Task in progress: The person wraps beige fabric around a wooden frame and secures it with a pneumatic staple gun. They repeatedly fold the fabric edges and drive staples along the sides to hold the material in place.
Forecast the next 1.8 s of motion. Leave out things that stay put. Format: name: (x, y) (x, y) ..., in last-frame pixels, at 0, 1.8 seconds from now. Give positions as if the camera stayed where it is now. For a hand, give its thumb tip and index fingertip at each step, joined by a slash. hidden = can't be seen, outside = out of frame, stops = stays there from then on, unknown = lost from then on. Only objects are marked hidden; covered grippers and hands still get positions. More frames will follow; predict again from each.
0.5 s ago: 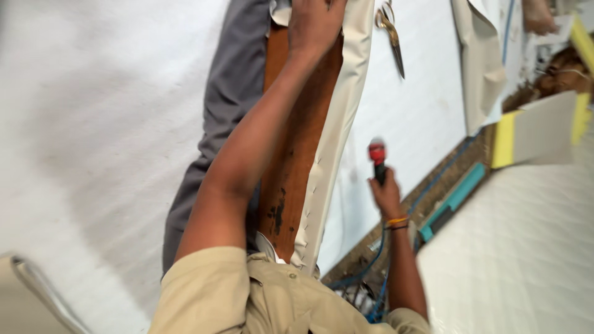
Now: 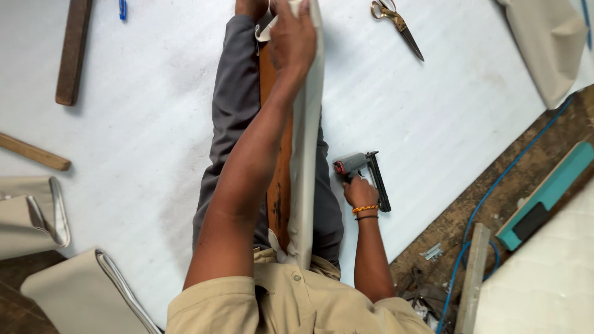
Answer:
wooden frame wrapped in beige fabric: (297, 135) (270, 128)
left hand: (302, 3)/(289, 8) (250, 4)/(254, 23)
right hand: (342, 177)/(352, 173) (255, 101)/(292, 47)

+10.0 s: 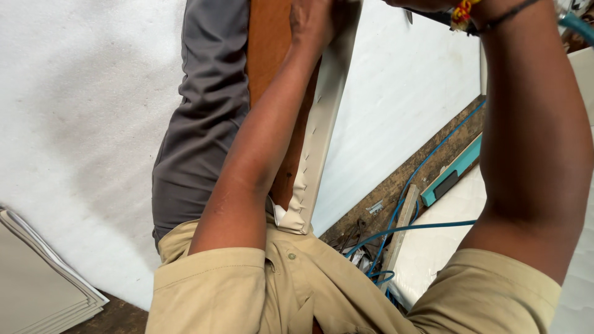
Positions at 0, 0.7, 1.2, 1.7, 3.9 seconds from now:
wooden frame wrapped in beige fabric: hidden hidden hidden (297, 83) (288, 115)
pneumatic staple gun: hidden hidden hidden (374, 128) (373, 154)

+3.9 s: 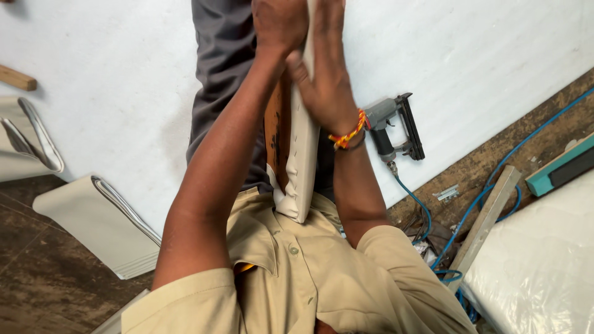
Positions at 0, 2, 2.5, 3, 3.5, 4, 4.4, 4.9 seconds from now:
wooden frame wrapped in beige fabric: (297, 88) hidden hidden (340, 64) (300, 47) (308, 54) (316, 52) (312, 57)
pneumatic staple gun: (394, 127) hidden outside (363, 4) (417, 123) (411, 127) (411, 127) (404, 119)

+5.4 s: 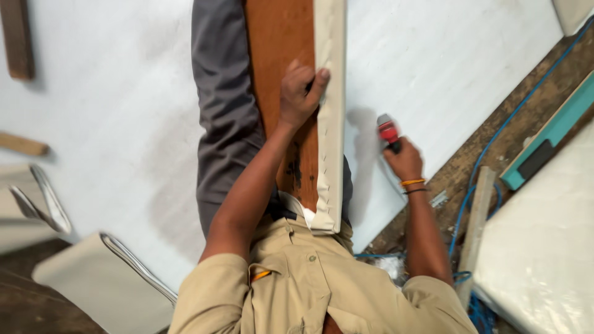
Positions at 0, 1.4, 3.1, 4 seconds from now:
wooden frame wrapped in beige fabric: (304, 93) (298, 91) (251, 86) (278, 102)
pneumatic staple gun: (389, 133) (401, 132) (371, 158) (371, 158)
left hand: (326, 69)/(307, 88) (324, 70)/(304, 57) (290, 196)/(245, 153) (325, 205)/(273, 159)
right hand: (383, 148)/(393, 140) (391, 151)/(409, 140) outside (282, 130)/(295, 87)

